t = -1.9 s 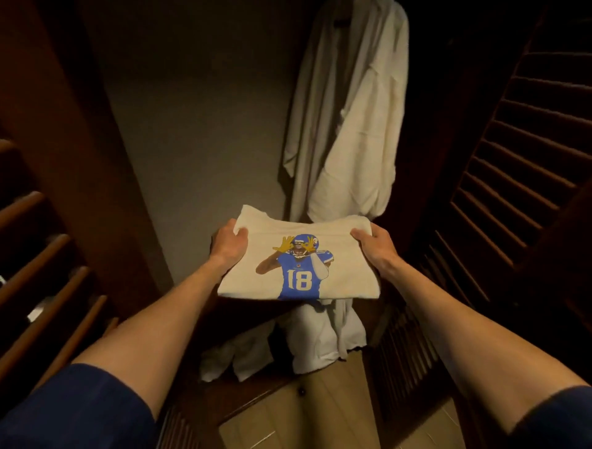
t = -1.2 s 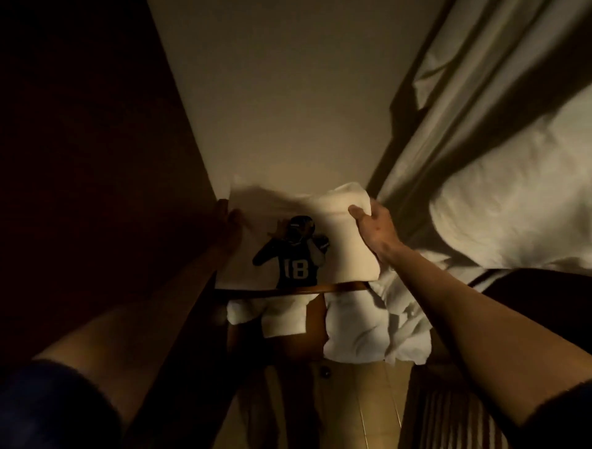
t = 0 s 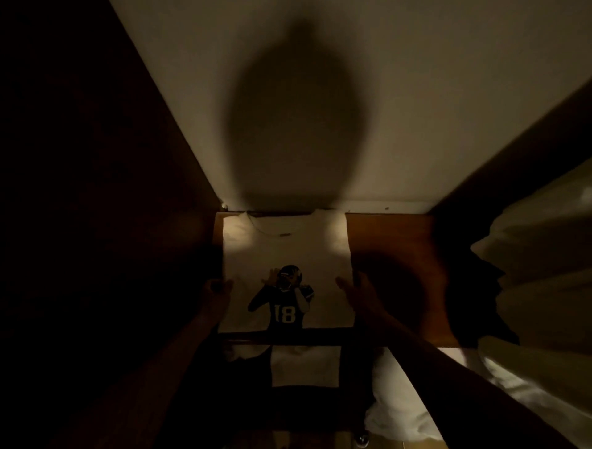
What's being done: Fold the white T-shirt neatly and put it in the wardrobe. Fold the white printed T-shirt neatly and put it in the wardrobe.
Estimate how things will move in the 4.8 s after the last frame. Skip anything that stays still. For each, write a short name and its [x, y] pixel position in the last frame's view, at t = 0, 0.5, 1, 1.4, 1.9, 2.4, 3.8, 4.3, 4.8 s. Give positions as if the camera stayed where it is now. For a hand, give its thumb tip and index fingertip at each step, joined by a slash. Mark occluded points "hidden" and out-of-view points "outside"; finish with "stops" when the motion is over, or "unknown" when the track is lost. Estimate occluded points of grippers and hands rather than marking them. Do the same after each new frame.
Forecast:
left hand: [230, 284]/[223, 285] [219, 291]/[213, 287] [270, 277]/[264, 252] [245, 276]/[233, 265] [260, 130]/[236, 174] unknown
right hand: [335, 278]/[349, 272] [336, 295]/[340, 286] [296, 286]/[301, 260] [322, 276]/[336, 253] [432, 194]/[415, 194] unknown

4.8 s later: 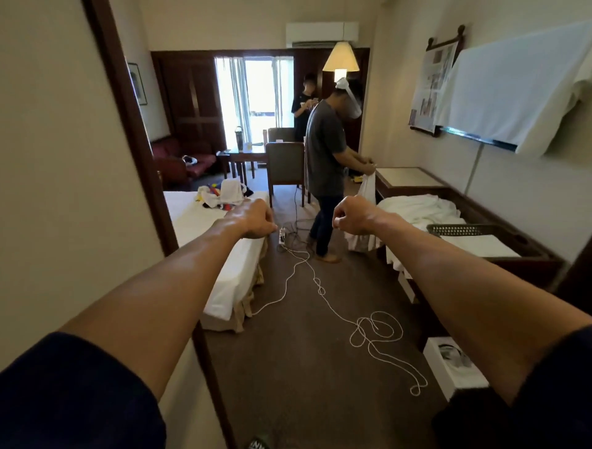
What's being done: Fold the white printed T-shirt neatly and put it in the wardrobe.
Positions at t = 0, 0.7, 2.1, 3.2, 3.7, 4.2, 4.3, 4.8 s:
white T-shirt with Colour Run print: [231, 192] [231, 192] [231, 192] [232, 189] [227, 176] [205, 130] [201, 123] [191, 120]
left hand: [278, 226]/[272, 229] [276, 158]/[274, 160] [230, 141]/[228, 142] [225, 185]/[220, 185] [217, 170]/[217, 171] [194, 119]/[192, 122] [187, 111]/[186, 114] [176, 96]/[168, 101]
right hand: [334, 222]/[334, 226] [302, 157]/[302, 160] [243, 137]/[243, 140] [229, 181]/[225, 179] [222, 167]/[222, 165] [196, 123]/[196, 123] [192, 116]/[189, 116] [169, 90]/[169, 90]

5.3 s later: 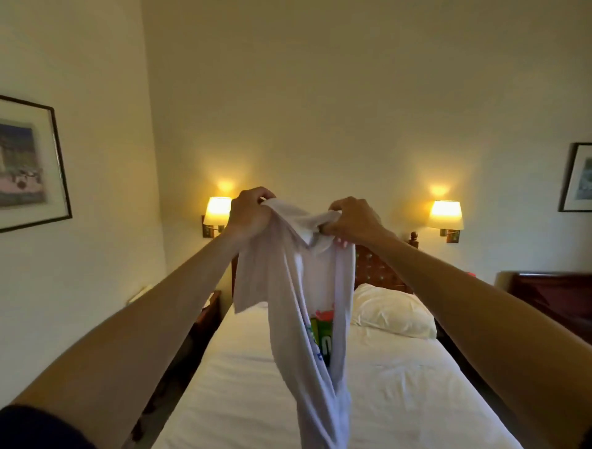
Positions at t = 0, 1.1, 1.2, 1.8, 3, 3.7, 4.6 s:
white T-shirt with Colour Run print: [303, 310] [352, 373] [365, 359] [342, 332] [315, 319] [350, 324] [321, 337]
left hand: [262, 207]/[277, 201] [334, 298]/[322, 245] [344, 279]/[330, 259] [360, 282]/[343, 238] [297, 187]/[300, 190] [271, 247]/[254, 249] [263, 193]/[260, 209]
right hand: [325, 228]/[328, 224] [360, 268]/[357, 280] [344, 247]/[337, 249] [363, 233]/[360, 224] [376, 264]/[364, 266] [391, 193]/[373, 197] [403, 188]/[419, 206]

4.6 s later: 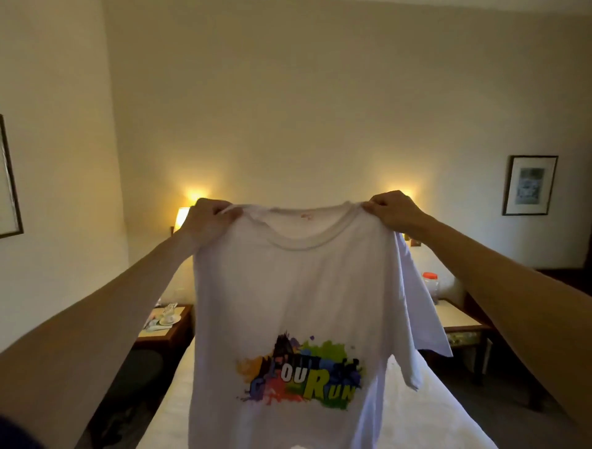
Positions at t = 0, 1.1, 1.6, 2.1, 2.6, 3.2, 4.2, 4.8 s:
white T-shirt with Colour Run print: [298, 338] [284, 338] [299, 366] [265, 409] [179, 425] outside outside outside
left hand: [239, 206]/[236, 221] [218, 220]/[200, 234] [230, 244]/[216, 259] [200, 290]/[203, 301] [199, 315]/[202, 326] outside outside outside
right hand: [366, 198]/[380, 214] [352, 206]/[355, 223] [362, 231]/[369, 247] [323, 276]/[325, 288] [265, 308]/[260, 312] outside outside outside

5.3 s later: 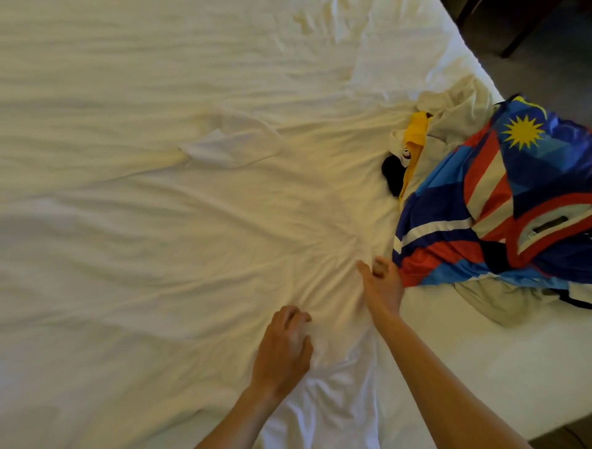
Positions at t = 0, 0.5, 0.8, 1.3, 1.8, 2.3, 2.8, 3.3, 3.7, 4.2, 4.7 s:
white T-shirt with Colour Run print: [180, 292] [179, 296] [179, 296] [160, 306] [143, 315] [135, 327] [147, 322] [135, 300] [140, 293] [148, 292] [96, 283]
left hand: [306, 339]/[309, 321] [213, 411]/[192, 373] outside/[80, 419] outside outside outside outside outside outside outside outside
right hand: [361, 265]/[372, 261] [218, 419]/[218, 394] [204, 435]/[194, 412] [124, 427]/[128, 424] [151, 448]/[142, 432] [63, 417]/[55, 418] outside outside outside outside outside

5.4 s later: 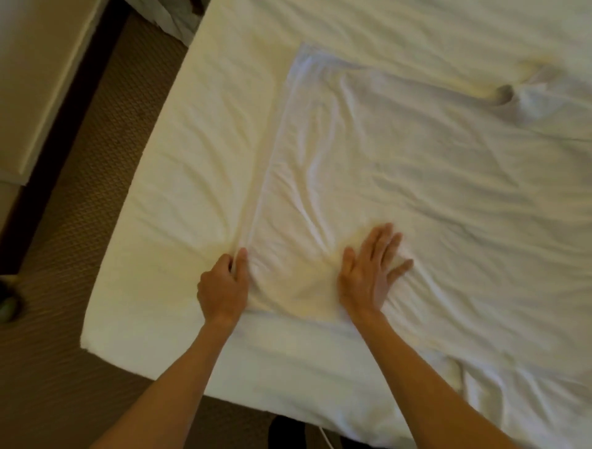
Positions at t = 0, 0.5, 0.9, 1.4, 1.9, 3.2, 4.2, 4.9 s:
white T-shirt with Colour Run print: [449, 227] [437, 228] [447, 239] [445, 231] [438, 232] [392, 217] [392, 217] [407, 220]
left hand: [242, 248]/[234, 280] [221, 259]/[214, 281] [438, 326]/[442, 318] [499, 411]/[482, 389] [502, 423]/[479, 422] [528, 286]/[528, 271] [514, 178]/[508, 161] [497, 152]/[496, 141]
right hand: [353, 248]/[382, 230] [356, 304]/[377, 276] [513, 375]/[538, 354] [574, 417]/[567, 433] outside [567, 284]/[579, 257] outside [591, 63]/[584, 61]

